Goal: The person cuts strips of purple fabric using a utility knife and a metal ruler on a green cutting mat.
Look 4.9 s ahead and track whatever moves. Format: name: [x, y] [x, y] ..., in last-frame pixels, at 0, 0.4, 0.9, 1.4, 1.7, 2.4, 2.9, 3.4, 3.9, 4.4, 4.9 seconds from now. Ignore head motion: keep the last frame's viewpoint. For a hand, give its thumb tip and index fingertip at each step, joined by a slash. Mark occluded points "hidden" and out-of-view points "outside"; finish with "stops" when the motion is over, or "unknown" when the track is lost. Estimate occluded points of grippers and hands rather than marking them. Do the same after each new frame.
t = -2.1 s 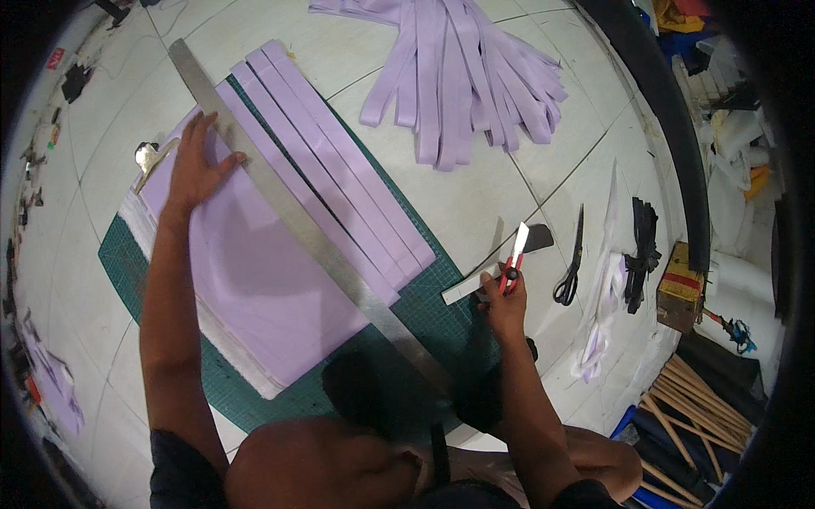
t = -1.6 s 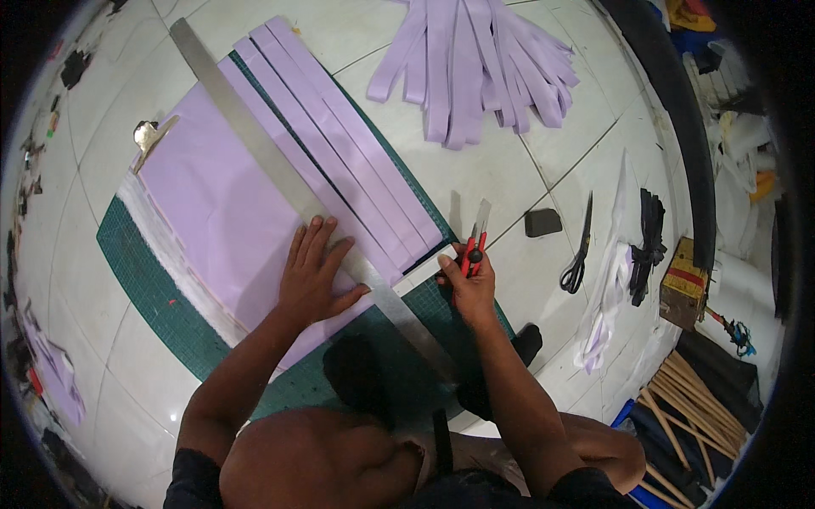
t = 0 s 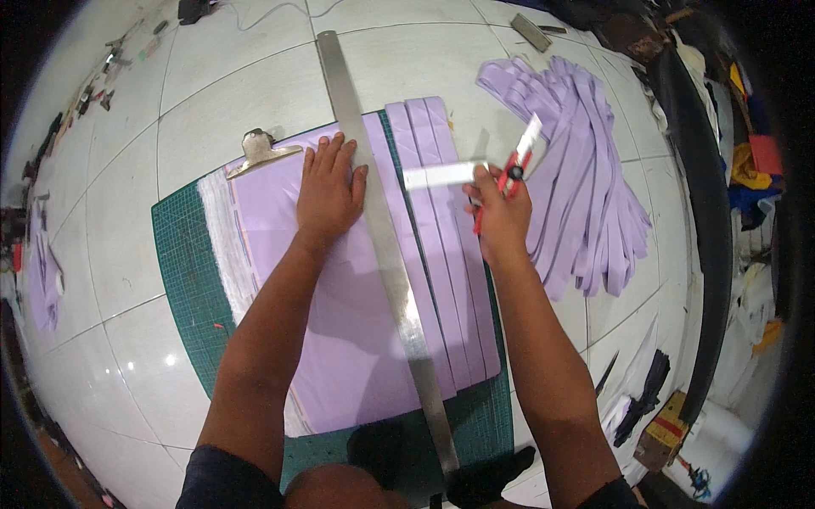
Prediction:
long metal ruler: [387, 248] [383, 227] [378, 222] [379, 223] [378, 226] [390, 247] [392, 288] [389, 291] [390, 290] [393, 286] [389, 305]
red utility knife: [512, 172] [456, 107] [453, 111] [451, 108] [452, 109] [554, 208] [524, 376] [514, 375] [514, 374] [541, 387] [568, 400]
small white measuring strip: [442, 176] [395, 118] [393, 119] [394, 120] [395, 120] [485, 207] [478, 394] [474, 393] [473, 392] [503, 408] [511, 405]
left hand: [360, 169]/[351, 142] [361, 173]/[351, 146] [360, 176]/[350, 150] [357, 176]/[347, 151] [358, 177]/[348, 151] [360, 171]/[350, 147] [356, 216]/[342, 134] [351, 211]/[340, 129] [357, 215]/[342, 134] [355, 215]/[349, 144] [369, 273]/[359, 194]
right hand: [479, 168]/[483, 169] [427, 109]/[435, 112] [425, 114]/[434, 116] [423, 115]/[432, 118] [423, 115]/[431, 118] [518, 202]/[519, 201] [499, 378]/[502, 371] [488, 377]/[496, 368] [487, 377]/[495, 369] [517, 391]/[526, 385] [562, 407]/[578, 396]

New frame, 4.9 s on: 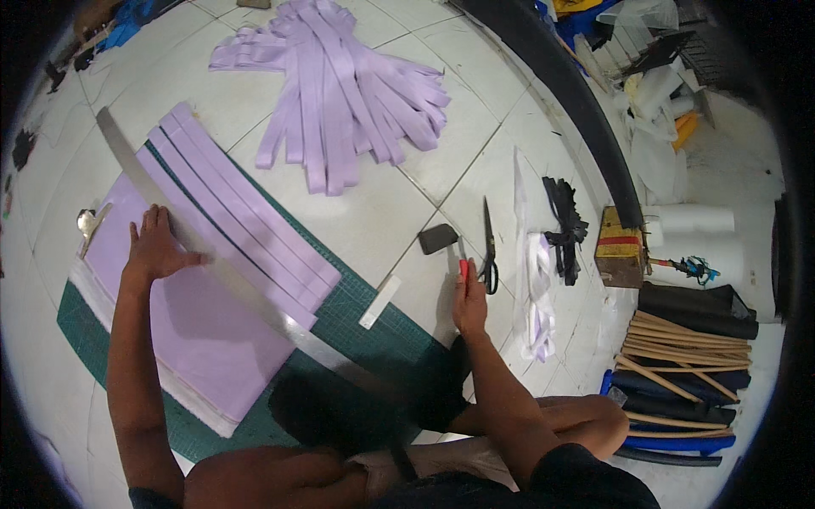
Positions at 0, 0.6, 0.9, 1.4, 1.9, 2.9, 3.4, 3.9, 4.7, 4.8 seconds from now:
long metal ruler: [229, 280] [227, 281] [228, 280] [229, 281] [223, 266] [211, 257] [227, 270] [229, 270] [208, 253] [209, 255]
red utility knife: [463, 268] [457, 265] [452, 265] [452, 272] [448, 247] [217, 246] [293, 312] [357, 349] [214, 243] [214, 244]
left hand: [196, 264]/[162, 210] [199, 278]/[157, 208] [201, 277]/[158, 207] [199, 278]/[157, 209] [210, 274]/[166, 212] [224, 284]/[170, 219] stops
right hand: [461, 277]/[473, 258] [445, 279]/[454, 259] [448, 277]/[459, 259] [453, 275]/[446, 280] [438, 260]/[439, 254] [229, 264]/[231, 250] [308, 337]/[315, 322] [370, 362]/[377, 351] [231, 265]/[231, 251] [231, 265]/[231, 250]

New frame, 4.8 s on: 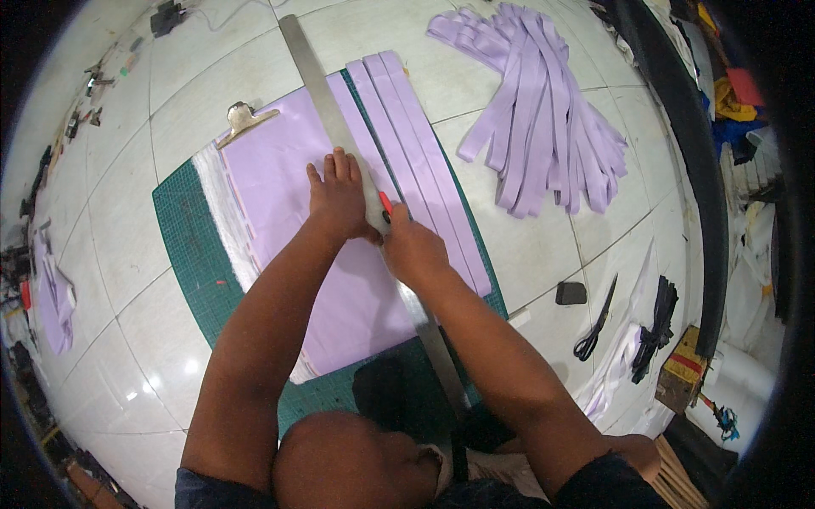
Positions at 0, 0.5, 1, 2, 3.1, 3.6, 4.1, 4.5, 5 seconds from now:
long metal ruler: [372, 210] [388, 244] [382, 230] [380, 218] [383, 235] [382, 233] [368, 199] [363, 183] [359, 182]
red utility knife: [386, 204] [445, 333] [441, 277] [396, 220] [477, 311] [484, 309] [471, 270] [378, 141] [341, 101]
purple fabric strip: hidden hidden hidden hidden [398, 221] [400, 221] [342, 81] stops
left hand: [374, 243]/[347, 155] [371, 241]/[344, 154] [372, 242]/[345, 156] [372, 241]/[346, 154] [369, 242]/[343, 153] [372, 241]/[345, 155] [344, 171]/[321, 108] [339, 169]/[317, 93] [340, 171]/[319, 94]
right hand: [394, 231]/[399, 217] [452, 359]/[460, 352] [444, 307]/[456, 296] [404, 250]/[411, 237] [440, 311]/[457, 317] [445, 314]/[462, 314] [454, 286]/[464, 274] [383, 168]/[394, 158] [346, 129]/[356, 116]

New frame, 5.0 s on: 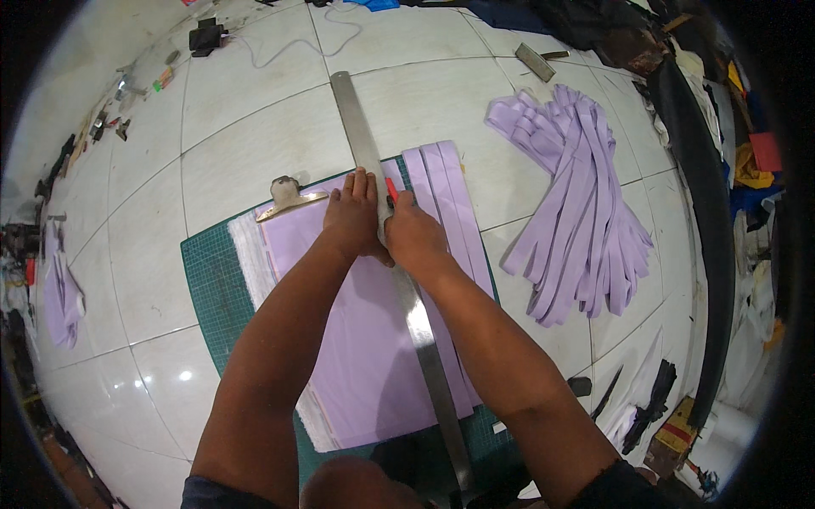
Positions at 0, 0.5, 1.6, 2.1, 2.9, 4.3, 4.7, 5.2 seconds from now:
red utility knife: [391, 191] [391, 185] [395, 187] [389, 187] [428, 254] [449, 317] [387, 186] [406, 230]
right hand: [393, 223]/[404, 209] [395, 214]/[402, 204] [395, 221]/[409, 213] [395, 217]/[403, 209] [423, 286]/[438, 276] [445, 339]/[458, 332] [383, 217]/[400, 207] [409, 259]/[416, 248]

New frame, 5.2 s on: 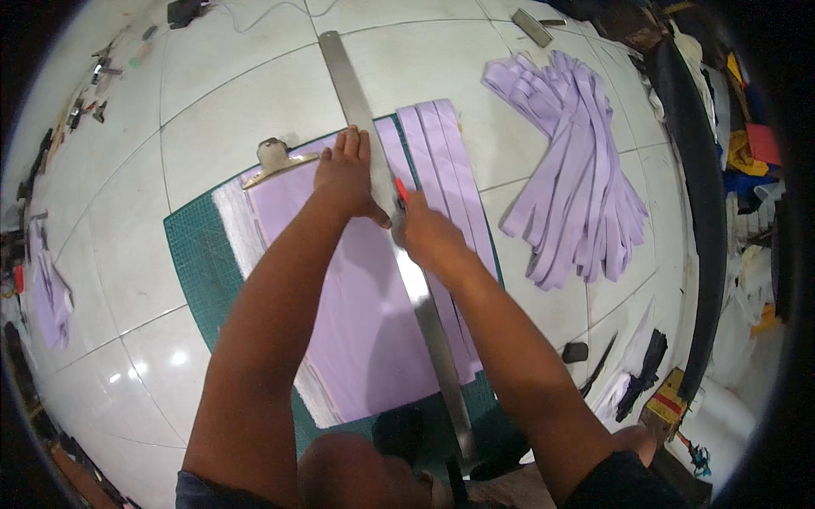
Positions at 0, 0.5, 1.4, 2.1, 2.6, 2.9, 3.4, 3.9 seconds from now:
long metal ruler: [399, 248] [394, 236] [390, 255] [384, 233] [375, 239] [373, 241] [379, 259] [378, 255]
red utility knife: [401, 191] [467, 338] [492, 375] [447, 391] [436, 396] [433, 396] [441, 401] [487, 398]
purple fabric strip: [397, 165] [397, 165] [410, 239] [417, 238] stops
left hand: [377, 226]/[358, 133] [376, 223]/[356, 130] [385, 121]/[375, 108] [351, 168]/[339, 146] [351, 167]/[338, 141] [353, 169]/[341, 143] [355, 168]/[338, 140] [359, 211]/[339, 138]
right hand: [405, 220]/[411, 210] [469, 365]/[480, 355] [482, 395]/[493, 386] [435, 409]/[449, 400] [426, 414]/[442, 402] [426, 415]/[441, 403] [428, 422]/[448, 403] [474, 396]/[485, 393]

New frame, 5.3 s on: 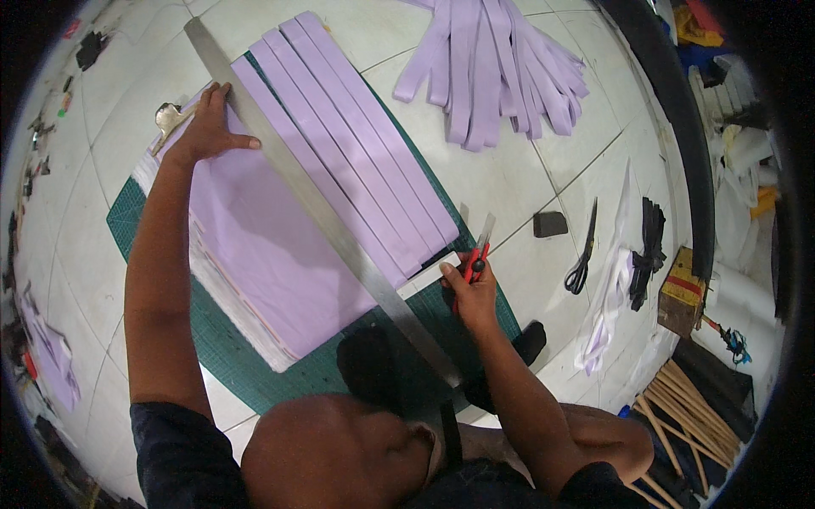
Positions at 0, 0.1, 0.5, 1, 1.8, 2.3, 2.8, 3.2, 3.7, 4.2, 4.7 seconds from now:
long metal ruler: [316, 206] [314, 207] [315, 207] [306, 182] [286, 152] [285, 152] [300, 178] [321, 206] stops
red utility knife: [476, 260] [476, 260] [476, 260] [475, 179] [314, 29] [315, 29] [348, 7] [499, 240] [478, 256] stops
small white measuring strip: [427, 276] [426, 277] [427, 277] [413, 195] [276, 60] [275, 62] [288, 40] [444, 255] [425, 271] stops
left hand: [255, 146]/[224, 83] [252, 145]/[224, 82] [256, 147]/[225, 83] [246, 101]/[231, 88] [240, 107]/[233, 94] [241, 107]/[233, 95] [239, 108]/[232, 96] [263, 121]/[242, 100] [373, 287]/[352, 256] stops
right hand: [445, 265]/[460, 255] [445, 266]/[457, 258] [445, 266]/[459, 257] [442, 178]/[449, 175] [289, 42]/[303, 39] [289, 43]/[302, 39] [309, 15]/[324, 17] [470, 240]/[474, 236] [452, 260]/[457, 255] stops

